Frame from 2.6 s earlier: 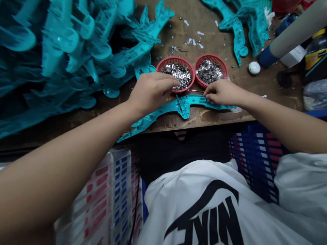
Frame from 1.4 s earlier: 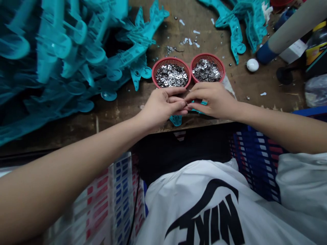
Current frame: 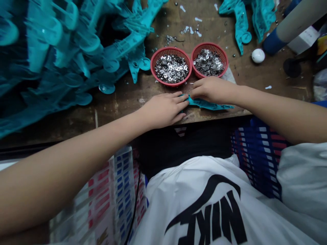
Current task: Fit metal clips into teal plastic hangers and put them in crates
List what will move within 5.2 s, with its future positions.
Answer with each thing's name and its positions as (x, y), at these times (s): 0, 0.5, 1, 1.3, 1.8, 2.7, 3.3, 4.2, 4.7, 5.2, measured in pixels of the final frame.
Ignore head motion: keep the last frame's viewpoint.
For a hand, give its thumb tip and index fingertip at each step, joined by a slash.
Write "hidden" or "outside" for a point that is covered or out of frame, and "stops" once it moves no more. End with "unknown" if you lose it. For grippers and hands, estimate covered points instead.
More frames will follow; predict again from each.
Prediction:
teal plastic hanger: (180, 103) (178, 102) (178, 102) (180, 104) (180, 104) (181, 103) (180, 103) outside outside (222, 2)
thin metal pick tool: hidden (197, 84) (194, 89) (195, 99) (193, 100) (199, 78) (200, 81) (203, 85) stops
left hand: (181, 114)/(189, 104) (181, 113)/(184, 105) (179, 109)/(181, 108) (183, 113)/(188, 98) (182, 114)/(189, 98) (182, 114)/(189, 98) (183, 114)/(188, 99) (186, 128)/(177, 128) (186, 128)/(177, 128) (182, 127)/(176, 126)
right hand: (193, 97)/(190, 102) (199, 83)/(205, 86) (198, 94)/(201, 94) (196, 101)/(198, 101) (197, 101)/(196, 106) (192, 89)/(191, 88) (195, 92)/(189, 85) (229, 26)/(243, 15) (224, 28)/(236, 19) (227, 33)/(236, 27)

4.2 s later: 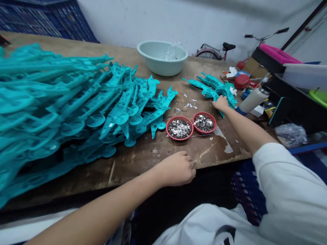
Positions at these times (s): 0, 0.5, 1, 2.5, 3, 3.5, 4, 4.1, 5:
teal plastic hanger: hidden hidden hidden outside (175, 161) (191, 164) (180, 153) stops
left hand: (192, 174)/(185, 175) (193, 175)/(185, 175) (188, 173)/(183, 173) (182, 156)/(181, 159) unknown
right hand: (213, 103)/(220, 98) (210, 103)/(216, 99) (213, 105)/(218, 102) (20, 22)/outside (200, 165)/(193, 146) unknown

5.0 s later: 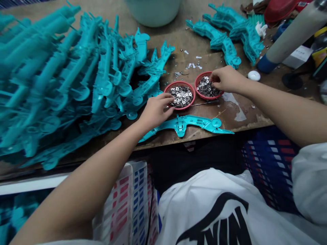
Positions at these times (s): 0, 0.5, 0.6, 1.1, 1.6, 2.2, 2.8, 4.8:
teal plastic hanger: (180, 124) (180, 124) (180, 124) (180, 124) (180, 124) (179, 122) (179, 122) (188, 121)
left hand: (173, 108)/(176, 102) (168, 103)/(174, 103) (168, 102)/(174, 103) (168, 102)/(173, 100) (180, 113)/(186, 114) (180, 122)/(187, 122) (181, 122)/(187, 121) (191, 126)/(196, 118)
right hand: (210, 84)/(207, 82) (209, 89)/(209, 86) (210, 88)/(208, 86) (211, 87)/(210, 87) (208, 82)/(204, 81) (198, 112)/(194, 116) (198, 116)/(199, 122) unknown

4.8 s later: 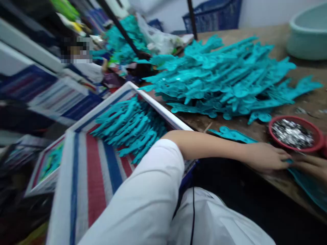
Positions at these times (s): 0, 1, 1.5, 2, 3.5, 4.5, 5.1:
teal plastic hanger: (278, 158) (275, 155) (279, 158) (272, 153) (263, 151) stops
thin metal pick tool: hidden hidden hidden hidden (297, 166) outside (319, 157)
left hand: (278, 166)/(288, 163) (271, 161)/(292, 164) (275, 160)/(285, 165) (265, 159)/(288, 155) (269, 160)/(290, 153) (263, 160)/(288, 159) (265, 160)/(287, 159)

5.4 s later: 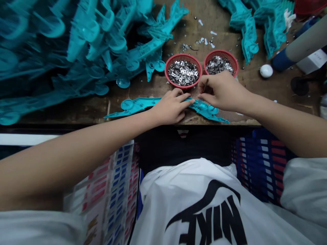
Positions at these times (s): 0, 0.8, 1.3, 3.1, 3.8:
teal plastic hanger: (177, 104) (176, 105) (178, 107) (243, 14) (241, 16)
thin metal pick tool: (203, 86) hidden hidden (207, 97) (207, 97)
left hand: (182, 111)/(194, 101) (184, 110)/(193, 102) (184, 111)/(190, 102) (186, 131)/(182, 132) (186, 130)/(182, 131)

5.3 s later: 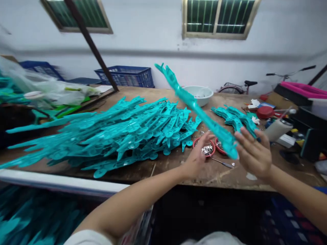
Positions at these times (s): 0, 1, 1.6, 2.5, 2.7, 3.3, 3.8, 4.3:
teal plastic hanger: (194, 105) (216, 174) (204, 173) (202, 170) stops
thin metal pick tool: (222, 163) (222, 163) (225, 161) (225, 152) stops
left hand: (210, 152)/(214, 135) (202, 197)/(200, 187) (186, 168)/(184, 172) (193, 172)/(195, 168) (194, 172)/(196, 168) stops
right hand: (234, 152)/(227, 148) (237, 178)/(227, 165) (232, 162)/(230, 160) (232, 165)/(232, 163) (232, 166)/(235, 165) (235, 162)/(236, 161) (235, 164)/(235, 166) (237, 164)/(235, 167)

